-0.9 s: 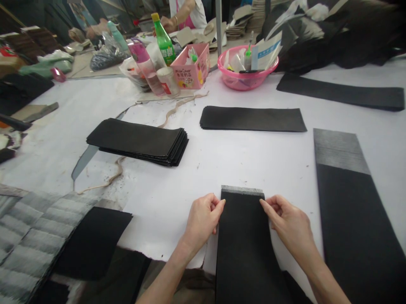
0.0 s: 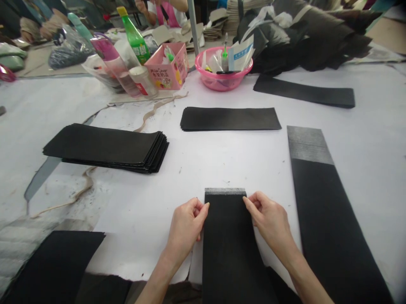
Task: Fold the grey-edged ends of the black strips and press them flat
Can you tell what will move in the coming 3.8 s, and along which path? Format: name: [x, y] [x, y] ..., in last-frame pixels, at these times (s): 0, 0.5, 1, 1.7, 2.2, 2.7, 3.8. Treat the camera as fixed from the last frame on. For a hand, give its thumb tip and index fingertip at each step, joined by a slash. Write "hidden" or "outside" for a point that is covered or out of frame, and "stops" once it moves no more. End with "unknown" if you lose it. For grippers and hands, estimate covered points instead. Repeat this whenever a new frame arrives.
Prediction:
black strip with grey-edged end: [231, 248] [230, 248] [231, 249] [231, 250] [230, 251] [231, 253] [231, 263]
left hand: [210, 204]/[204, 218] [210, 204]/[204, 218] [210, 204]/[204, 218] [209, 203]/[204, 218] [210, 204]/[204, 218] [209, 205]/[204, 218] [207, 210]/[215, 195]
right hand: [246, 198]/[250, 209] [245, 198]/[250, 208] [245, 199]/[250, 208] [245, 198]/[250, 208] [246, 199]/[250, 208] [246, 198]/[251, 206] [255, 212]/[249, 198]

